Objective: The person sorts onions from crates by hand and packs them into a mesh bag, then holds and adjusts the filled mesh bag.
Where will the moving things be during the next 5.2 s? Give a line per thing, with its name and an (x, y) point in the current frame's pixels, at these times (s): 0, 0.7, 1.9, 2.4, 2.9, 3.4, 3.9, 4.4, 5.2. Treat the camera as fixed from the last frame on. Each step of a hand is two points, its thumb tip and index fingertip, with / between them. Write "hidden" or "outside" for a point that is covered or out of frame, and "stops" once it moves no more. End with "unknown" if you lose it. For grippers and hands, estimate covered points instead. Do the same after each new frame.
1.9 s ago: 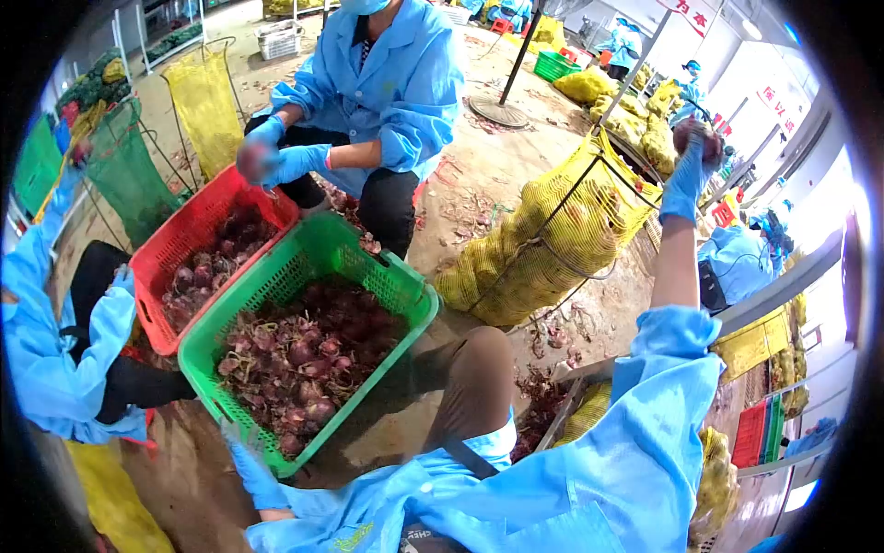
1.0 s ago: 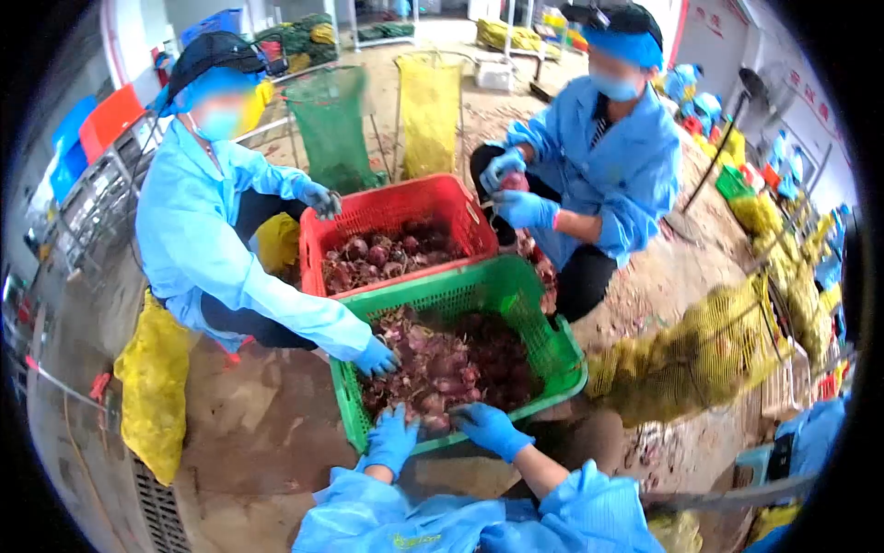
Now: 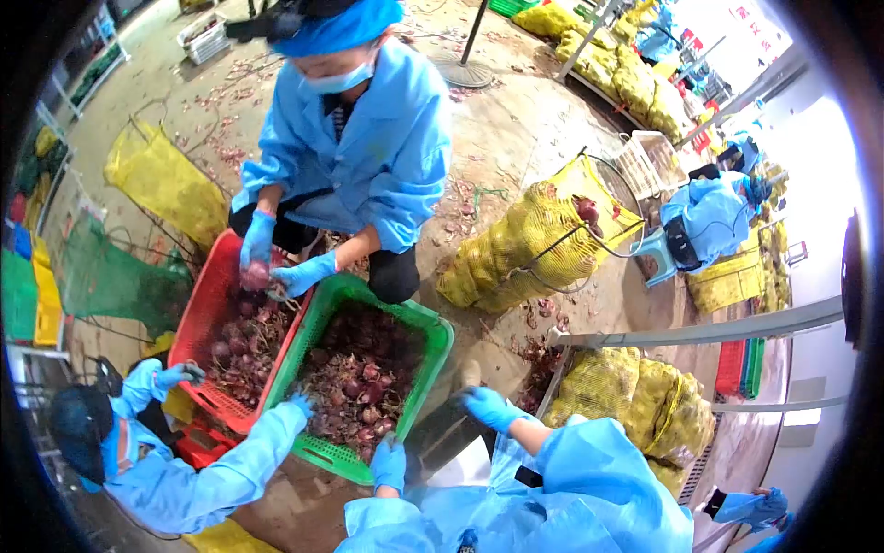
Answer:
yellow mesh bag of onions: (532, 242) (532, 242) (543, 279) (544, 280) (541, 269) (555, 256) (557, 253) (558, 254) (560, 240)
black wire bag stand: (569, 242) (569, 242) (583, 288) (576, 290) (572, 268) (574, 259) (574, 262) (577, 255) (562, 256)
left hand: (397, 438)/(392, 436) (555, 219)/(548, 221) (565, 262)/(559, 258) (576, 274)/(569, 269) (553, 250)/(541, 250) (582, 253)/(560, 269) (577, 253)/(569, 272) (557, 229)/(548, 248) (622, 248)/(623, 249)
right hand: (463, 397)/(457, 393) (634, 250)/(621, 254) (635, 262)/(641, 253) (635, 275)/(640, 265) (623, 241)/(625, 235) (591, 293)/(588, 294) (583, 282)/(576, 283) (606, 269)/(600, 263) (624, 279)/(626, 279)

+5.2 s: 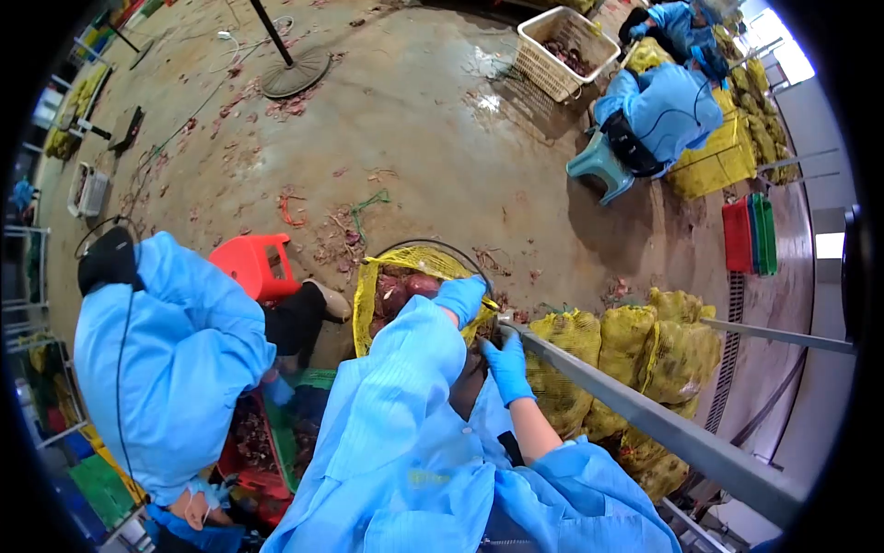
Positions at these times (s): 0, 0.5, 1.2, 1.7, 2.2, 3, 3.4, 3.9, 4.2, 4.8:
yellow mesh bag of onions: (414, 290) (416, 292) (414, 288) (420, 290) (402, 295) (406, 309) stops
black wire bag stand: (431, 297) (425, 311) (425, 302) (439, 301) (412, 306) (425, 322) (414, 320) (410, 315) stops
left hand: (477, 298)/(484, 291) (470, 318)/(473, 314) (469, 311)/(471, 306) (472, 319)/(476, 312) (420, 332)/(430, 321) (362, 369)/(361, 360) (354, 367)/(352, 358) (358, 355)/(338, 340) (364, 370)/(331, 366) (368, 393)/(339, 394)
right hand: (487, 339)/(497, 329) (479, 335)/(481, 328) (470, 329)/(454, 317) (470, 343)/(473, 350) (449, 351)/(444, 358) (464, 336)/(451, 345) (471, 265)/(472, 260) (458, 264)/(450, 259) stops

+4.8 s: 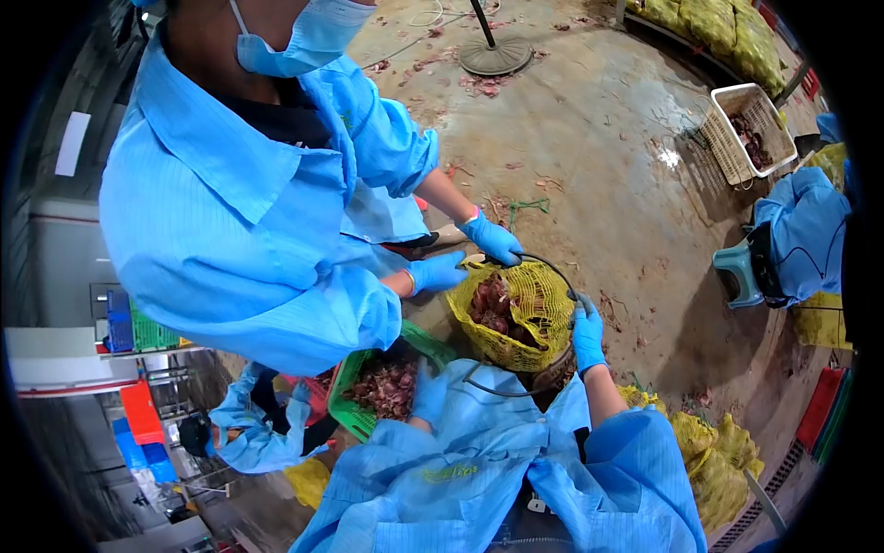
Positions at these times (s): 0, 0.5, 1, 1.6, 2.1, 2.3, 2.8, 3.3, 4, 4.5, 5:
black wire bag stand: (517, 324) (521, 334) (526, 333) (535, 336) (676, 392) (707, 522) (700, 333) (674, 363) (688, 350) stops
left hand: (448, 370)/(425, 357) (444, 368)/(423, 359) (469, 332)/(437, 322) (452, 368)/(467, 378) outside/(491, 552) outside (540, 351)/(533, 314) (534, 367)/(525, 368) (538, 381)/(540, 376) (516, 341)/(539, 356) (522, 283)/(538, 290)
right hand: (578, 302)/(572, 293) (580, 312)/(577, 303) (590, 307)/(584, 304) (611, 346)/(606, 358) unknown

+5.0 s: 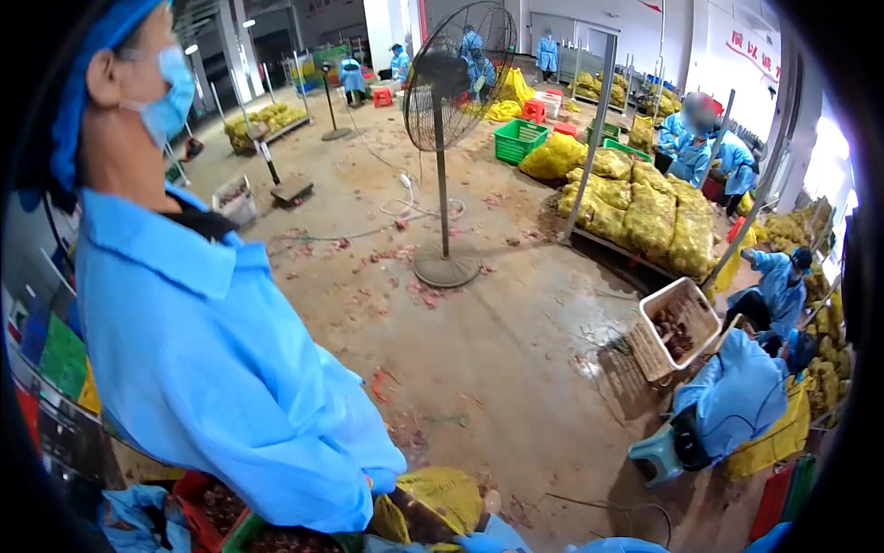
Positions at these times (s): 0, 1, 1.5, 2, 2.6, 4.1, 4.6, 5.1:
yellow mesh bag of onions: (431, 509) (393, 381) (356, 282) (312, 241) (288, 210) (277, 142) (282, 145) (282, 147)
left hand: (438, 501)/(452, 507) (399, 417)/(397, 415) (344, 296)/(356, 296) (302, 243)/(310, 244) (289, 207)/(295, 208) (282, 137)/(286, 138) (288, 139)/(290, 140) (289, 143)/(292, 143)
right hand: (462, 538)/(462, 533) (416, 367)/(421, 380) (372, 260)/(375, 271) (324, 221)/(329, 229) (299, 185)/(303, 189) (285, 131)/(287, 135) stops

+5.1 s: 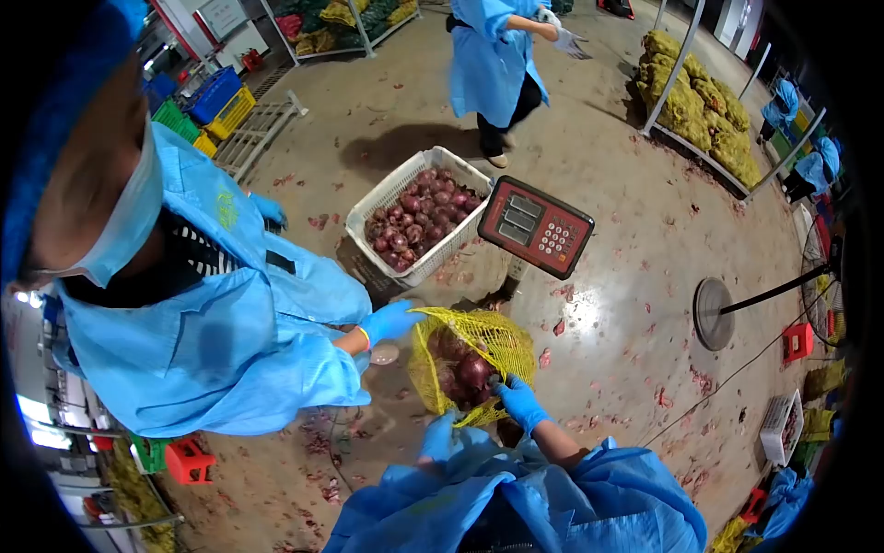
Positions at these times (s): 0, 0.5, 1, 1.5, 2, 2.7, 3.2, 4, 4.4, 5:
left hand: (451, 409)/(460, 415) (446, 414)/(451, 421) (430, 372)/(406, 374) (419, 388)/(409, 388) (475, 387)/(464, 374) (507, 329)/(479, 326) (604, 171)/(580, 167) (483, 140)/(479, 140) (457, 193)/(457, 205) (457, 194)/(458, 205)
right hand: (494, 382)/(492, 378) (514, 380)/(519, 367) (494, 370)/(497, 342) (512, 356)/(520, 339) (613, 351)/(610, 345) (631, 272)/(623, 270) (555, 173)/(548, 176) (481, 140)/(479, 146) (445, 190)/(438, 193) (435, 191)/(440, 196)

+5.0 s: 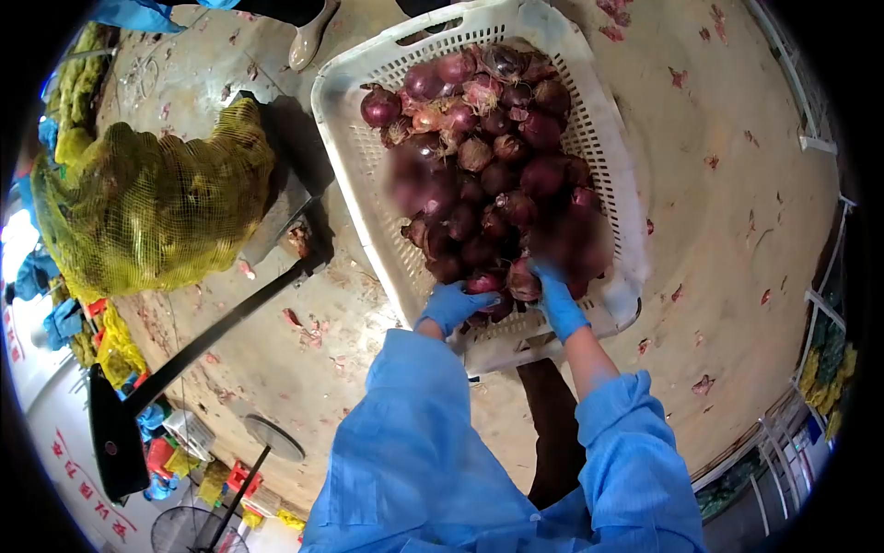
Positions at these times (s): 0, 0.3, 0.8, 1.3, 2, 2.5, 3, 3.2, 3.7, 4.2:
pair of red onions: (482, 293) (471, 295) (531, 151) (508, 296) outside (168, 532) (68, 414) (41, 357) (49, 275) (43, 255)
pair of red onions: (566, 249) (562, 227) (561, 193) (560, 312) outside (175, 508) (56, 414) (49, 369) (99, 320) (53, 292)
left hand: (494, 303)/(480, 284) (470, 284)/(475, 276) (537, 131)/(545, 141) (509, 273)/(530, 271) outside (162, 534)/(155, 515) (59, 408)/(62, 397) (30, 349)/(37, 337) (41, 265)/(47, 269) (37, 228)/(46, 241)
right hand: (533, 261)/(527, 259) (580, 204)/(565, 200) (567, 183)/(548, 176) (572, 292)/(552, 289) outside (185, 503)/(180, 497) (63, 406)/(59, 398) (56, 359)/(51, 350) (103, 300)/(107, 278) (62, 288)/(67, 271)

